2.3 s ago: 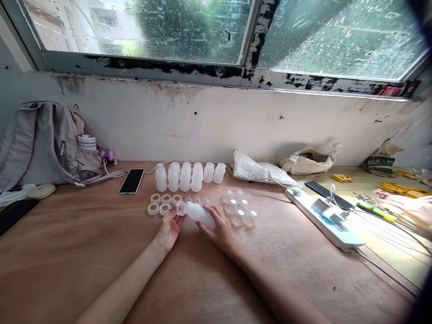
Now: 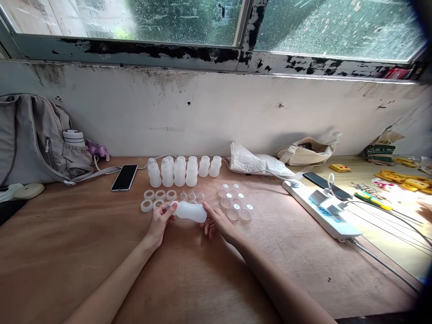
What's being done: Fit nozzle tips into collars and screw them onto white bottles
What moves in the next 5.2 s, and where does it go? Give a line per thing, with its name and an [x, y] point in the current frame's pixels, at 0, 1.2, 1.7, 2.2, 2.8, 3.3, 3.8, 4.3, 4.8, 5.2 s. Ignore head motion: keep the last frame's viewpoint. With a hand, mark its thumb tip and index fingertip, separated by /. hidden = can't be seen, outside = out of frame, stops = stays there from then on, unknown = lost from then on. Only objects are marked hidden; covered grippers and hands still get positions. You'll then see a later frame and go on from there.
white plastic bottle: [192, 212] [195, 222] [192, 220] [180, 219] [180, 221] [178, 218] [180, 220] [181, 222] [177, 219] [177, 219]
collar with fitted nozzle tip: [173, 210] [177, 214] [176, 207] [186, 200] [195, 209] [195, 211] [197, 215] [199, 218] [195, 215] [195, 214]
clear bottle cap: [232, 214] [232, 214] [232, 214] [232, 212] [212, 200] [204, 208] [207, 214] [209, 217] [203, 214] [203, 212]
left hand: [176, 204]/[179, 202] [183, 211]/[187, 211] [192, 220]/[192, 212] [186, 211]/[183, 205] [183, 213]/[184, 209] [182, 211]/[183, 208] [184, 215]/[184, 211] [185, 218]/[185, 214] [182, 214]/[182, 213] [181, 214]/[181, 212]
right hand: [202, 205]/[198, 214] [198, 215]/[199, 225] [198, 210]/[190, 231] [230, 204]/[231, 201] [216, 197]/[213, 192] [209, 205]/[205, 201] [209, 202]/[217, 219] [209, 203]/[215, 220] [205, 210]/[204, 216] [205, 210]/[201, 207]

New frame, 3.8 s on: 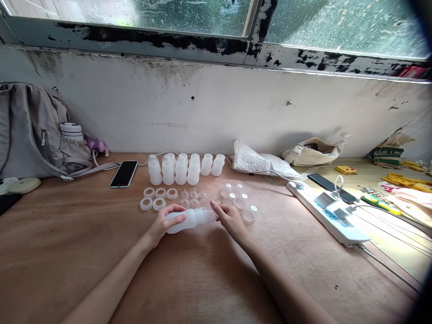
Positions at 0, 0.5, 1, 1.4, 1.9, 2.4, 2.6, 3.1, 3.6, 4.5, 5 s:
white plastic bottle: [181, 221] [182, 223] [179, 220] [178, 220] [184, 228] [187, 233] [187, 235] [186, 229] [184, 230] [190, 237] [200, 213]
collar with fitted nozzle tip: [200, 216] [201, 219] [198, 216] [197, 214] [204, 227] [208, 233] [209, 235] [206, 228] [204, 228] [212, 230] [217, 202]
clear bottle cap: [210, 215] [211, 218] [205, 215] [206, 213] [215, 227] [218, 233] [218, 236] [215, 228] [212, 227] [218, 228] [223, 198]
left hand: [186, 216]/[186, 211] [187, 219]/[186, 214] [184, 215]/[183, 213] [182, 214]/[182, 212] [189, 224]/[187, 221] [193, 230]/[189, 227] [191, 228]/[189, 228] [186, 217]/[189, 222] [182, 216]/[186, 221] [184, 230]/[191, 231] [188, 217]/[190, 205]
right hand: [212, 202]/[220, 220] [212, 204]/[218, 222] [207, 210]/[206, 216] [208, 211]/[204, 208] [213, 204]/[206, 218] [211, 212]/[206, 224] [210, 215]/[207, 226] [215, 204]/[209, 217] [215, 210]/[209, 220] [220, 218]/[214, 223] [224, 193]/[222, 189]

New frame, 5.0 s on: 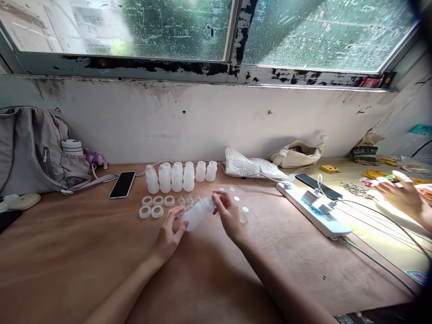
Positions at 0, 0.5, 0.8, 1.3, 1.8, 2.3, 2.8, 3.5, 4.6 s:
white plastic bottle: [194, 216] [201, 180] stops
collar with fitted nozzle tip: [207, 204] [201, 169] stops
clear bottle cap: [213, 200] [202, 165] stops
white collar ring: [157, 212] [157, 213] [157, 213] [157, 212] [164, 211] [176, 218] [181, 219] [181, 223] [187, 227]
clear nozzle tip: [190, 208] [190, 208] [190, 208] [190, 208] [190, 208] [190, 209] [189, 218] [185, 221] [187, 226]
left hand: [184, 221]/[185, 209] [162, 212]/[160, 202] [162, 213]/[159, 204] [160, 213]/[159, 204] [169, 214]/[172, 202] [180, 223]/[180, 212] [183, 224]/[183, 213] [184, 227]/[184, 216] [186, 225]/[186, 225]
right hand: [214, 196]/[213, 193] [201, 167]/[207, 163] [200, 167]/[204, 165] [198, 185]/[206, 172] [204, 190]/[204, 182] [194, 212]/[194, 209] [192, 221]/[187, 215] [190, 224]/[187, 213] [188, 223]/[186, 222]

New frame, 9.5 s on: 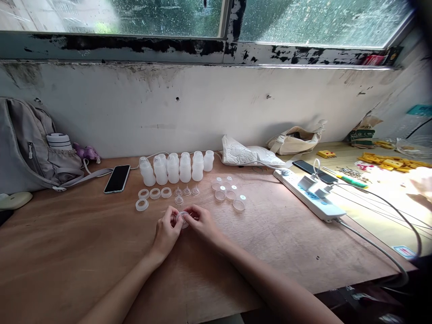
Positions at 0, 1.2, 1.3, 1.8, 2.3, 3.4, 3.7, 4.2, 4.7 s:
white collar ring: [184, 219] [184, 219] [184, 220] [185, 217] [185, 219] [181, 216] [180, 216] [179, 215] [172, 204]
clear nozzle tip: [184, 218] [184, 219] [184, 219] [185, 217] [185, 218] [180, 216] [178, 216] [177, 214] [167, 205]
white plastic bottle: [208, 161] [208, 161] [208, 161] [208, 161] [208, 161] [208, 161] [208, 161] [211, 162] [192, 207]
left hand: [184, 215]/[181, 219] [183, 215]/[180, 220] [183, 215]/[180, 220] [184, 219]/[183, 215] [183, 217]/[182, 215] [185, 219]/[187, 208] [183, 217]/[185, 212] [180, 215]/[182, 210] [169, 202]/[170, 201]
right hand: [184, 215]/[183, 215] [184, 214]/[184, 216] [185, 214]/[184, 216] [189, 216]/[186, 214] [187, 215]/[186, 216] [194, 204]/[190, 200] [212, 167]/[209, 158] [214, 158]/[215, 157] [198, 201]/[199, 184]

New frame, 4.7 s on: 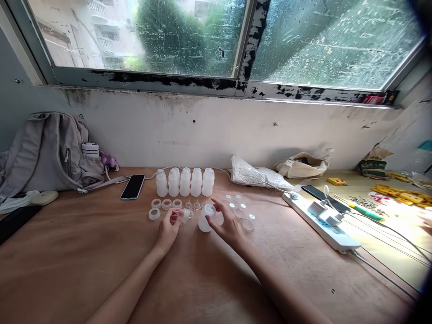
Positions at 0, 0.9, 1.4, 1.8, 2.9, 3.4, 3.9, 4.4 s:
white collar ring: [185, 215] [187, 215] [189, 217] [190, 221] [190, 219] [191, 214] [191, 222] [183, 224]
white plastic bottle: [206, 219] [205, 220] [208, 222] [206, 226] [206, 225] [206, 226] [207, 234] [198, 236]
left hand: [183, 213]/[183, 212] [183, 212]/[185, 213] [187, 215]/[188, 213] [189, 219]/[186, 212] [188, 216]/[184, 208] [190, 217]/[187, 206] [191, 219]/[193, 215] [188, 217]/[194, 216]
right hand: [210, 214]/[212, 198] [206, 229]/[205, 216] [206, 232]/[204, 216] [203, 236]/[202, 221] [204, 234]/[202, 219] [203, 230]/[201, 223] [203, 235]/[201, 237] [193, 249]/[194, 233]

